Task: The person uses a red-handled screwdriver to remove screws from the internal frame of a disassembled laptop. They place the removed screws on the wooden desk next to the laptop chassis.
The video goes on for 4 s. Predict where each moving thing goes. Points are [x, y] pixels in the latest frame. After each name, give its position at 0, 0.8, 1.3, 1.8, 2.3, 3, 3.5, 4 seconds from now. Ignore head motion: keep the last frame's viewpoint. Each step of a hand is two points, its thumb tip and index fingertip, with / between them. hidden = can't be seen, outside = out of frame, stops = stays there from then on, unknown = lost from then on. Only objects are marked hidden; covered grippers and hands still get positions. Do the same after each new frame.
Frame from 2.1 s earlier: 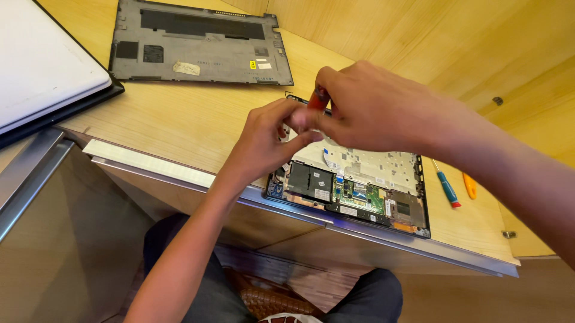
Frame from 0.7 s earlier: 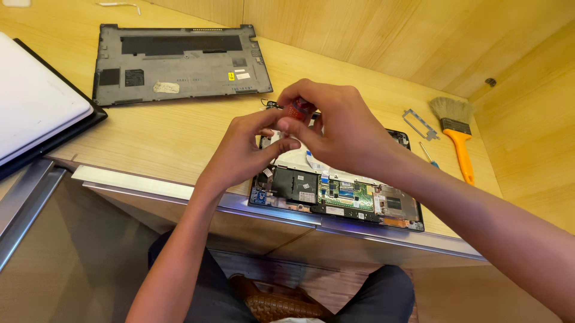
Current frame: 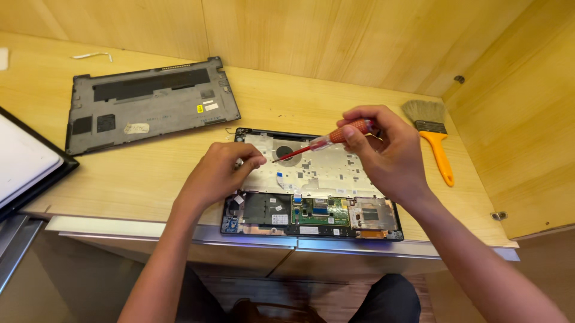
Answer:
red-handled screwdriver: [325, 140] [369, 173] [371, 175] [348, 174] [267, 156] [258, 154] [238, 154] [230, 151]
left hand: [262, 159]/[263, 164] [268, 117]/[267, 117] [242, 152]/[241, 149] [222, 212]/[219, 188] [231, 208]/[230, 185] [229, 209]/[229, 180] [231, 209]/[230, 180] [228, 201]/[224, 172]
right hand: [346, 129]/[347, 116] [401, 174]/[401, 168] [398, 174]/[400, 169] [373, 176]/[371, 164] [285, 143]/[277, 141] [274, 141]/[267, 141] [257, 149]/[250, 147] [243, 134]/[237, 140]

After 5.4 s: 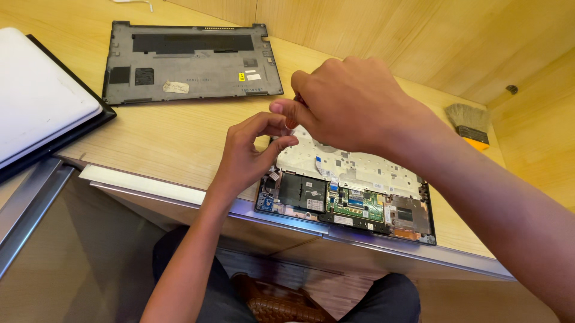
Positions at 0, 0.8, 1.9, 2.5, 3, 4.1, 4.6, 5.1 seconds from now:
red-handled screwdriver: [290, 122] [295, 112] [295, 98] [299, 102] [332, 106] [430, 151] [444, 141] [379, 135]
left hand: [297, 140]/[284, 132] [298, 140]/[284, 124] [299, 123]/[294, 104] [303, 120]/[290, 116] [280, 147]/[283, 135] [308, 88]/[306, 85] [281, 122]/[288, 116] [276, 133]/[285, 120]
right hand: [283, 99]/[319, 104] [286, 105]/[312, 115] [282, 97]/[303, 86] [290, 96]/[302, 84] [342, 84]/[362, 57] [460, 154]/[466, 153] [470, 157]/[449, 154] [383, 140]/[376, 132]

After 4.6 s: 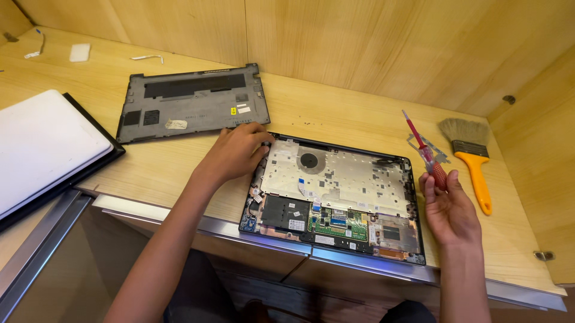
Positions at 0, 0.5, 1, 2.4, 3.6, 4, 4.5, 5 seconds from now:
red-handled screwdriver: [428, 156] [347, 155] [289, 140] [284, 137] [267, 141] [268, 133] stops
left hand: [264, 148]/[272, 142] [259, 158]/[268, 146] [257, 161]/[265, 143] [256, 161]/[262, 144] [268, 147]/[270, 145] stops
right hand: [455, 171]/[435, 169] [350, 159]/[345, 152] [291, 145]/[299, 140] [288, 142]/[295, 139] [286, 127]/[288, 128] [265, 118]/[287, 114] [265, 124]/[283, 116] [270, 129]/[265, 114]

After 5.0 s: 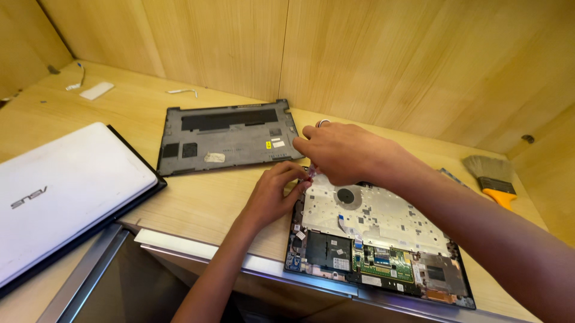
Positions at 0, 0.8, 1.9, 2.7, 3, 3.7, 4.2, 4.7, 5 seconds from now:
right hand: [317, 168]/[312, 153] [321, 167]/[329, 156] [317, 169]/[316, 158] stops

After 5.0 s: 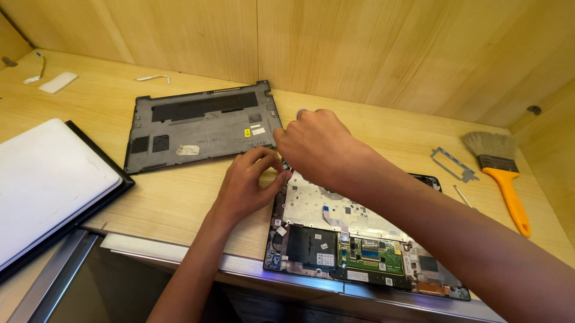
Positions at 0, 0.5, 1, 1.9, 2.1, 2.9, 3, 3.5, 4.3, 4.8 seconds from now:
red-handled screwdriver: [288, 168] [286, 166] [293, 166] [294, 169] [291, 167] [285, 164] [283, 159] [286, 152] [292, 138] [306, 150]
left hand: [287, 173]/[280, 174] [287, 174]/[279, 174] [292, 173]/[281, 173] [282, 167]/[278, 169] [278, 167]/[275, 168] [298, 172]/[290, 164] [290, 163]/[296, 156] [292, 163]/[292, 160] [300, 158]/[289, 155] [298, 165]/[295, 149]
right hand: [306, 152]/[297, 147] [305, 153]/[294, 146] [305, 152]/[305, 149] [313, 160]/[317, 157] [304, 150]/[302, 148] [280, 152]/[294, 139] [299, 152]/[281, 134] [284, 159]/[274, 135] [291, 136]/[295, 128] [307, 138]/[307, 129]

